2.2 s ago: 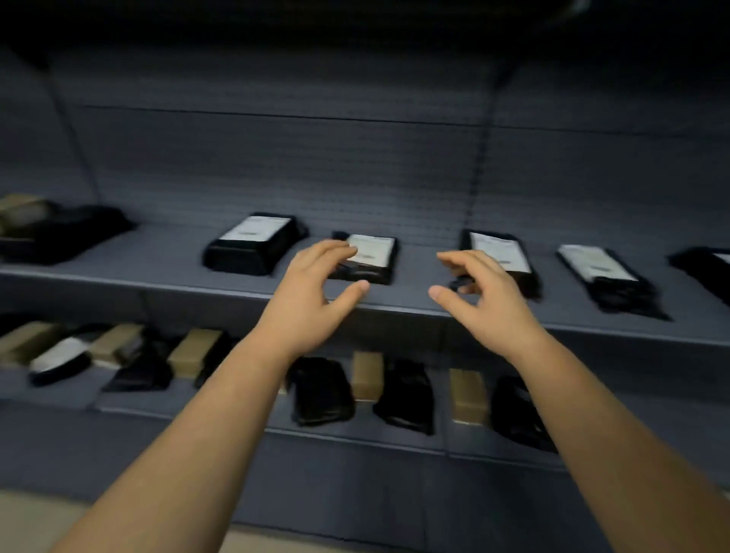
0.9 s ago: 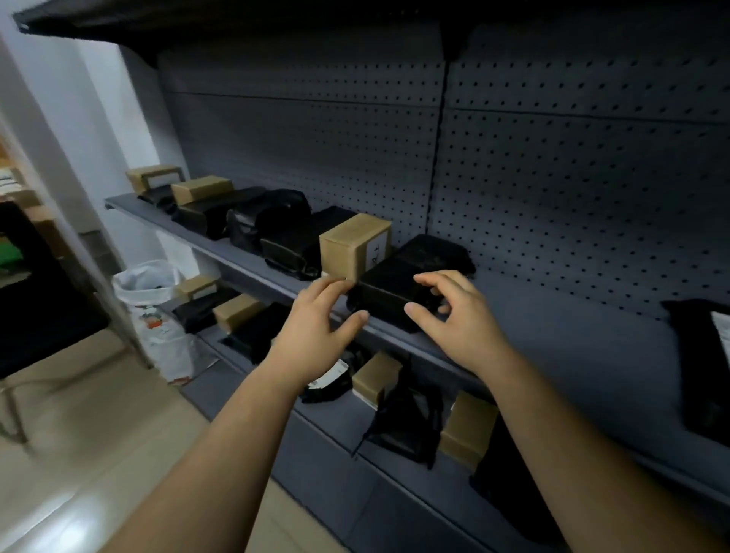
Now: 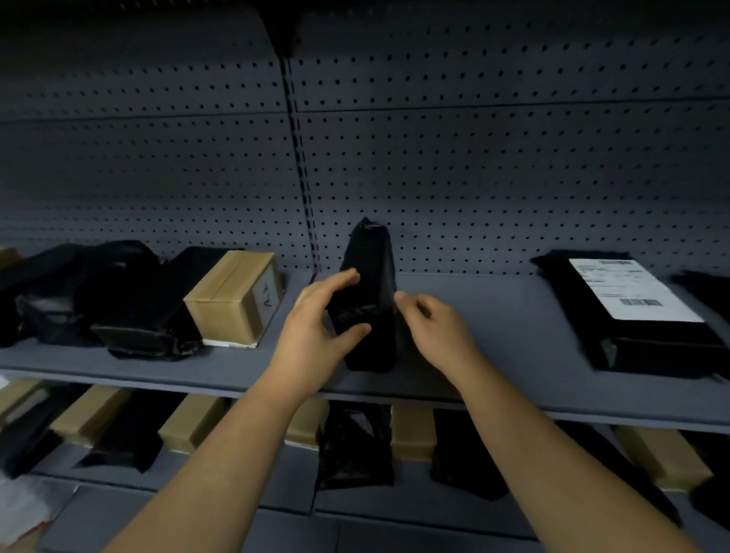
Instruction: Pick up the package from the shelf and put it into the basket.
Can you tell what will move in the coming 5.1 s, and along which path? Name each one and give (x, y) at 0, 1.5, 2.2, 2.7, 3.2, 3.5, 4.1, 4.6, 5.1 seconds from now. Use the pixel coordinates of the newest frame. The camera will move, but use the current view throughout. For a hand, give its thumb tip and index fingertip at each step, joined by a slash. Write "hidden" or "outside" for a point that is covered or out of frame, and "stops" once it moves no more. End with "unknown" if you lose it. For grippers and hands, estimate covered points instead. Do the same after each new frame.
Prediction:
black mailer package with white label: (367, 296) (379, 277) (374, 237) (368, 252) (380, 316) (379, 272) (371, 239) (390, 271) (406, 301)
left hand: (365, 326)/(354, 272) (360, 328)/(352, 306) (346, 327)/(328, 276) (353, 311)/(327, 270) (384, 309)/(396, 271) (375, 258)/(365, 234) (345, 293)/(328, 249) (368, 320)/(346, 270) (390, 325)/(372, 294)
right hand: (399, 291)/(396, 307) (400, 315)/(397, 296) (393, 320)/(407, 272) (403, 304)/(413, 262) (426, 304)/(409, 279) (441, 254)/(475, 201) (399, 298)/(408, 255) (412, 289)/(413, 272) (425, 306)/(440, 282)

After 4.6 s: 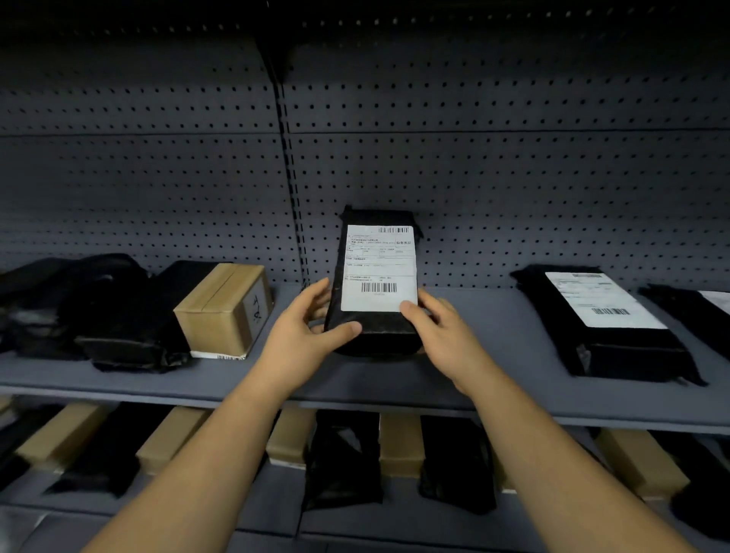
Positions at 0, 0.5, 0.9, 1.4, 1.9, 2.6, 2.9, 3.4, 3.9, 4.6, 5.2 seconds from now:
black mailer package with white label: (378, 283) (393, 312) (387, 310) stops
small cardboard box with label: (224, 309) (224, 309) (224, 309) (212, 309) (271, 311) (271, 303) (268, 272) (260, 261) (252, 291) (257, 248) (249, 253)
left hand: (356, 329)/(335, 282) (377, 335)/(360, 306) (266, 312)/(260, 284) (195, 315)/(192, 291) (253, 320)/(255, 291) (251, 302)/(253, 284) (253, 305)/(247, 273) (231, 257)/(215, 204) (227, 286)/(231, 249) (225, 269)/(234, 274) (210, 292)/(220, 273)
right hand: (399, 300)/(399, 284) (411, 317)/(424, 294) (378, 290)/(391, 267) (222, 299)/(235, 287) (288, 296)/(298, 292) (292, 287)/(289, 296) (280, 292)/(287, 272) (277, 300)/(293, 269) (285, 291)/(283, 254) (273, 261)/(286, 250) (252, 297)/(277, 272)

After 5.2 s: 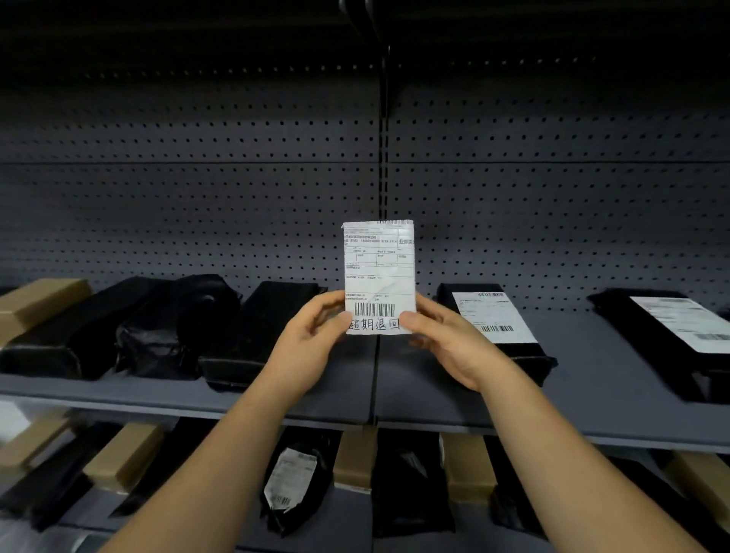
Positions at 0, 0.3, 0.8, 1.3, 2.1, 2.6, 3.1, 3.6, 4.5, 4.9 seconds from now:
small cardboard box with label: (380, 277) (378, 286) outside hidden hidden hidden hidden hidden hidden hidden
left hand: (347, 315)/(355, 297) (335, 322)/(340, 295) outside/(627, 501) unknown
right hand: (395, 320)/(391, 295) (400, 333)/(398, 322) outside unknown

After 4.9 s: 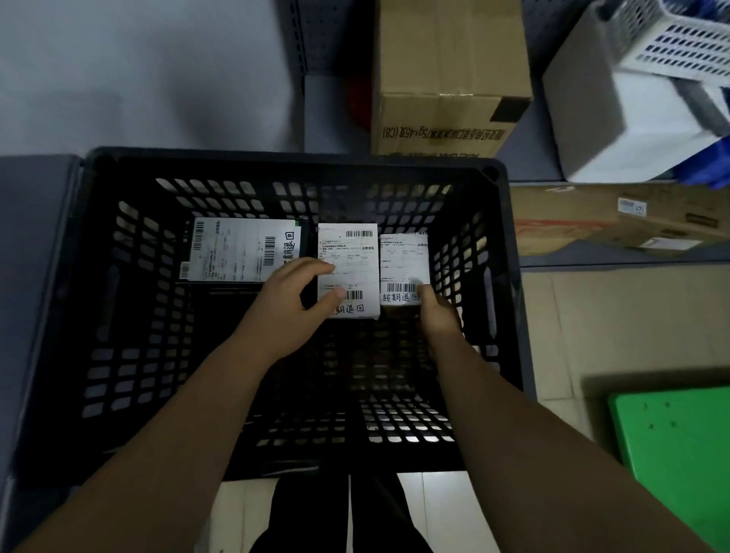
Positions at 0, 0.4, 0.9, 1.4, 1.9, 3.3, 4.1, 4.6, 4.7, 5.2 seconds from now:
small cardboard box with label: (404, 270) (404, 273) (404, 266) (367, 330) hidden hidden hidden hidden hidden hidden
left hand: (341, 292)/(336, 268) (349, 291)/(343, 269) (327, 304)/(323, 277) (173, 410)/(160, 335) unknown
right hand: (416, 280)/(408, 294) (403, 289)/(415, 286) (400, 280)/(427, 273) (264, 389)/(283, 317) unknown

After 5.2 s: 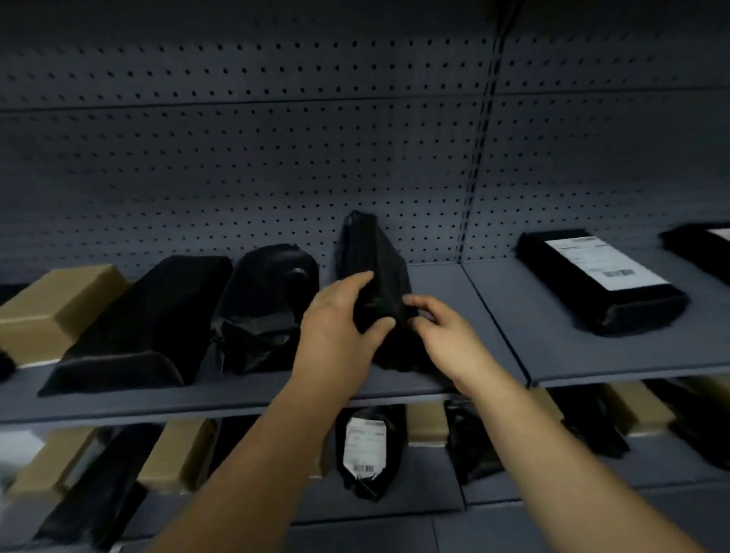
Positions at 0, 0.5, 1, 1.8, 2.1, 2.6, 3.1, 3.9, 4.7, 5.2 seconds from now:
black mailer package with white label: (378, 290) (401, 289) (435, 287) (441, 293) (442, 303) (431, 295) (436, 303) (454, 225) (459, 218) (473, 276)
left hand: (389, 316)/(368, 268) (402, 323)/(390, 282) (467, 321)/(448, 284) (455, 328)/(430, 287) (446, 304)/(436, 291) (427, 298)/(419, 273) (408, 299)/(396, 287) (447, 321)/(437, 278) (451, 316)/(441, 272) (457, 318)/(442, 289)
right hand: (413, 315)/(399, 295) (414, 276)/(419, 258) (478, 278)/(460, 287) (474, 314)/(473, 284) (491, 311)/(495, 287) (513, 323)/(522, 302) (472, 297)/(474, 309) (495, 309)/(499, 262) (507, 298)/(512, 256) (514, 305)/(505, 282)

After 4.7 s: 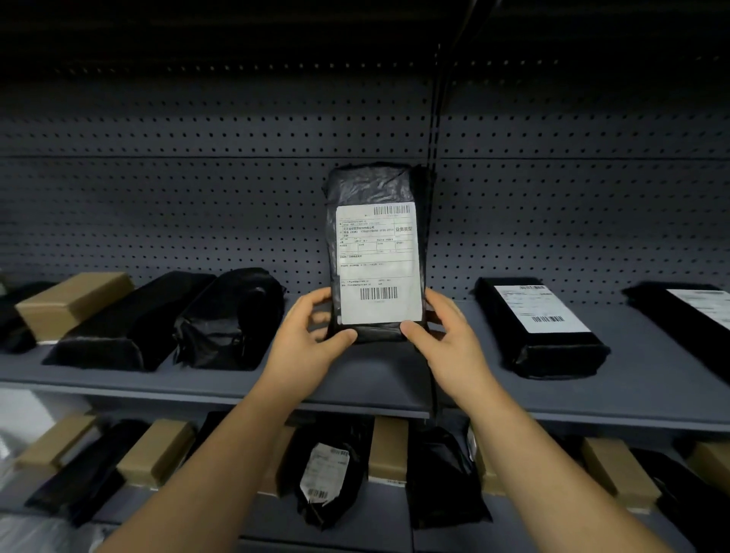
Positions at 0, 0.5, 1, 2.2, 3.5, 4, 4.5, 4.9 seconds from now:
black mailer package with white label: (376, 254) (398, 306) (409, 323) (393, 322) stops
bulky black package with handwritten label: (229, 319) (229, 319) (229, 319) (264, 312) (275, 320) (266, 311) (269, 329) (261, 276)
left hand: (352, 332)/(340, 293) (369, 339)/(361, 313) (383, 337)/(373, 318) (236, 324)/(232, 273) (233, 317)/(236, 308) (230, 308)/(238, 301) (221, 304)/(221, 301) (202, 292)/(212, 277)
right hand: (405, 323)/(414, 288) (420, 332)/(420, 313) (431, 332)/(443, 310) (284, 321)/(283, 331) (287, 317)/(305, 303) (310, 322)/(321, 301) (279, 306)/(283, 318) (261, 305)/(272, 280)

